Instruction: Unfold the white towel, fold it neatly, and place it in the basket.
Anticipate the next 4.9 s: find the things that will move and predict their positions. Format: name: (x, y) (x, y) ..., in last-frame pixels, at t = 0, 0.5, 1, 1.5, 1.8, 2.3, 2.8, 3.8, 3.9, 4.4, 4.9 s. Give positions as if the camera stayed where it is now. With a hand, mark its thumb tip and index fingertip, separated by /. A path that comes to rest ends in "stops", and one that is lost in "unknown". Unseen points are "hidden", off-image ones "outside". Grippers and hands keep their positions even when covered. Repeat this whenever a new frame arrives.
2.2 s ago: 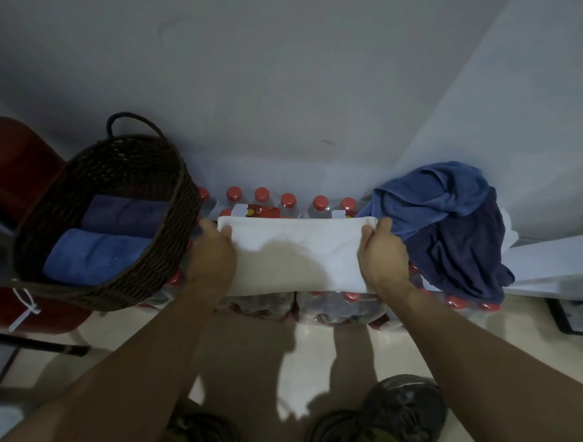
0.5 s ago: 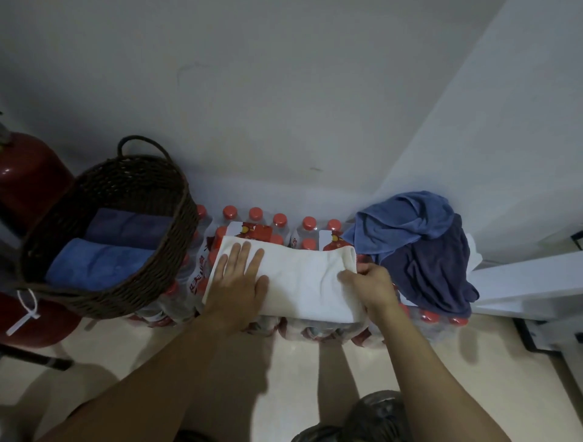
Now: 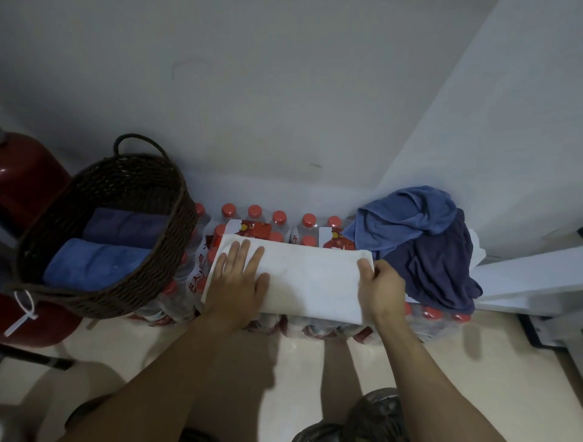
white towel: (291, 281) (309, 281) (258, 277) (253, 277) (256, 276) (275, 275) (331, 285) (331, 279) (332, 279) stops
left hand: (265, 273)/(257, 251) (278, 278)/(271, 253) (237, 270)/(231, 267) (240, 281)/(231, 282) (244, 292)/(235, 278) (277, 276)/(282, 257) (310, 240)/(299, 226) (334, 322)/(324, 280) (329, 331)/(325, 283) (317, 286)/(321, 277) (321, 279)/(313, 270)
right hand: (367, 260)/(365, 275) (372, 250)/(375, 265) (261, 239)/(270, 241) (253, 262)/(250, 247) (246, 262)/(250, 250) (293, 286)/(273, 242) (358, 258)/(349, 259) (330, 329)/(333, 273) (336, 324)/(341, 279) (349, 308)/(350, 283) (360, 276)/(360, 272)

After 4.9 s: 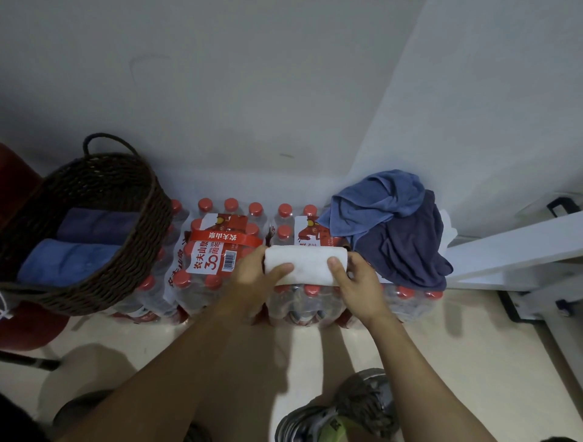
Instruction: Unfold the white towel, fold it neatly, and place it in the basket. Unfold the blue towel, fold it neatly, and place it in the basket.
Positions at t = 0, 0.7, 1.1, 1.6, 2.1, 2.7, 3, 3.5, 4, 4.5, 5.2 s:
white towel: (307, 265) (307, 266) (312, 265) (332, 262) (324, 257) (63, 172) (43, 164) (39, 181) (37, 188) (50, 190) (43, 172)
left hand: (291, 263)/(284, 256) (279, 248)/(262, 246) (295, 247)/(278, 257) (321, 239)/(305, 224) (338, 190)/(315, 197) (117, 148)/(121, 156) (92, 155)/(92, 156) (75, 175)/(69, 159) (95, 196)/(99, 177) (103, 197)/(108, 177) (286, 200)/(280, 204)
right hand: (331, 258)/(332, 256) (330, 249)/(340, 257) (336, 252)/(343, 256) (351, 254)/(350, 263) (295, 262)/(294, 226) (133, 178)/(163, 188) (95, 165)/(128, 163) (104, 180)/(126, 178) (106, 189)/(103, 167) (133, 207)/(122, 179) (368, 204)/(378, 206)

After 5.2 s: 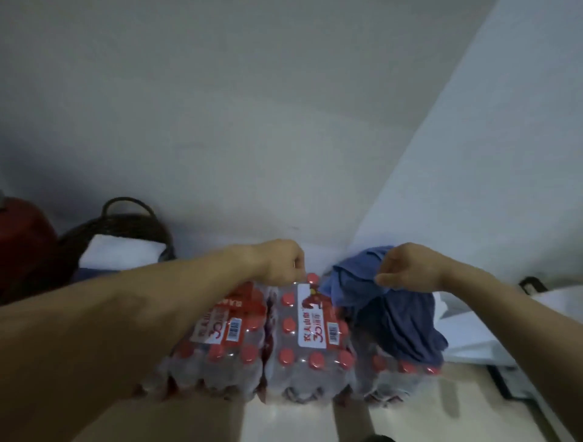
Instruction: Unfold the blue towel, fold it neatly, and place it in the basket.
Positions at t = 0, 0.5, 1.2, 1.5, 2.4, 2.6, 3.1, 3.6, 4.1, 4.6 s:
blue towel: (357, 276) (391, 268) (395, 277) (378, 279) (262, 294) (250, 292) (303, 276) (293, 273) (304, 301) (293, 275)
left hand: (304, 274)/(297, 277) (407, 302)/(400, 273) (389, 278)/(379, 275) (388, 242)/(374, 248) (298, 223)/(293, 205) (304, 221)/(302, 200) (270, 278)/(252, 279) (260, 212)/(245, 228) (339, 255)/(332, 243) (289, 198)/(281, 203)
right hand: (376, 281)/(385, 284) (419, 332)/(430, 306) (411, 306)/(424, 294) (386, 275)/(389, 250) (308, 277)/(306, 244) (287, 257)/(277, 223) (346, 215)/(353, 224) (373, 288)/(375, 280) (319, 252)/(320, 245) (333, 282)/(336, 278)

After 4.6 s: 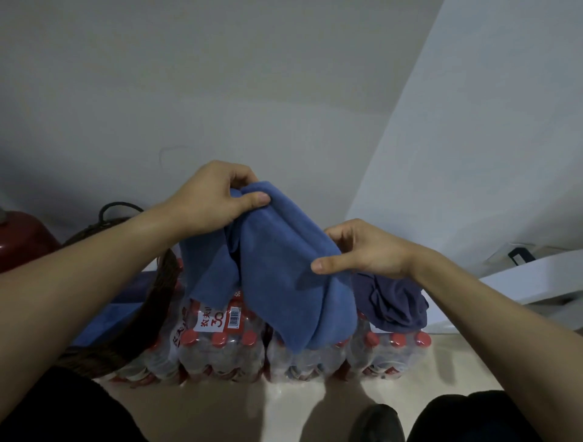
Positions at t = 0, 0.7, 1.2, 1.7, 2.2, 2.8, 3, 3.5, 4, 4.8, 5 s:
blue towel: (273, 264) (269, 268) (274, 254) (293, 280) (277, 265) (292, 285) (282, 278) (282, 246) (317, 249) (305, 299) (287, 304)
left hand: (265, 193)/(259, 199) (215, 202)/(199, 214) (198, 195)/(180, 210) (307, 235)/(307, 209) (288, 225)/(277, 232) (294, 244)/(278, 228) (294, 238)/(283, 224) (259, 196)/(270, 195) (264, 172)/(275, 189) (233, 265)/(226, 266) (219, 275)/(209, 266)
right hand: (311, 268)/(316, 264) (360, 278)/(356, 277) (352, 228)/(352, 223) (301, 217)/(313, 225) (315, 234)/(312, 233) (316, 246)/(324, 253) (325, 258)/(326, 254) (380, 208)/(362, 211) (403, 170)/(383, 180) (348, 254)/(343, 263) (350, 278)/(345, 268)

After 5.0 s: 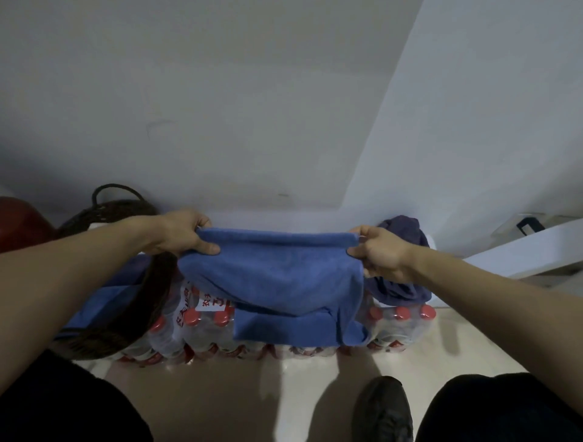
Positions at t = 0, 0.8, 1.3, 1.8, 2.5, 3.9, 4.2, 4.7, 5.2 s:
blue towel: (287, 281) (279, 287) (278, 287) (290, 289) (286, 287) (294, 285) (283, 286) (275, 280) (283, 272)
left hand: (217, 254)/(206, 245) (224, 239)/(221, 213) (229, 309)/(216, 306) (242, 255)/(235, 258) (250, 311)/(234, 314) (291, 245)/(280, 248) (285, 239)/(275, 250) (258, 218)/(254, 237) (281, 238)/(276, 232)
right hand: (352, 253)/(346, 243) (325, 256)/(323, 238) (322, 321)/(342, 317) (343, 284)/(337, 281) (311, 319)/(326, 314) (295, 213)/(304, 231) (291, 217)/(307, 231) (285, 237)/(305, 244) (277, 235)/(290, 237)

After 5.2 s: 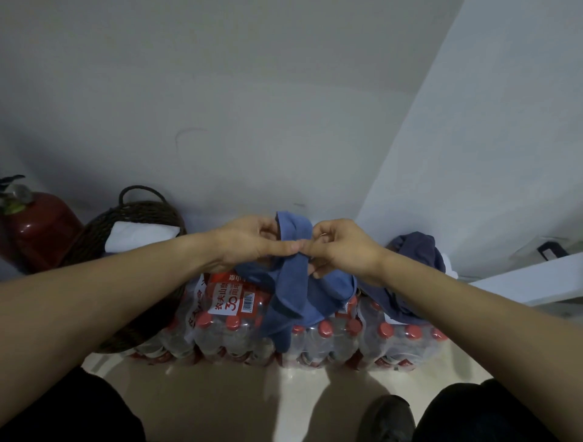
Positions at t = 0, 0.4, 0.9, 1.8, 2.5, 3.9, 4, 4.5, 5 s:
blue towel: (298, 283) (302, 286) (300, 275) (307, 288) (313, 303) (286, 298) (285, 298) (285, 301) (286, 296)
left hand: (298, 249)/(293, 242) (287, 238)/(284, 240) (298, 224)/(283, 195) (277, 203)/(261, 217) (232, 289)/(228, 293) (240, 246)/(237, 244) (245, 246)/(241, 244) (240, 254)/(242, 247) (237, 251)/(235, 242)
right hand: (294, 245)/(307, 248) (310, 236)/(323, 241) (303, 219)/(298, 241) (358, 321)/(352, 319) (384, 300)/(377, 312) (345, 258)/(350, 265) (341, 256)/(343, 260) (335, 260)/(342, 257) (349, 262)/(353, 261)

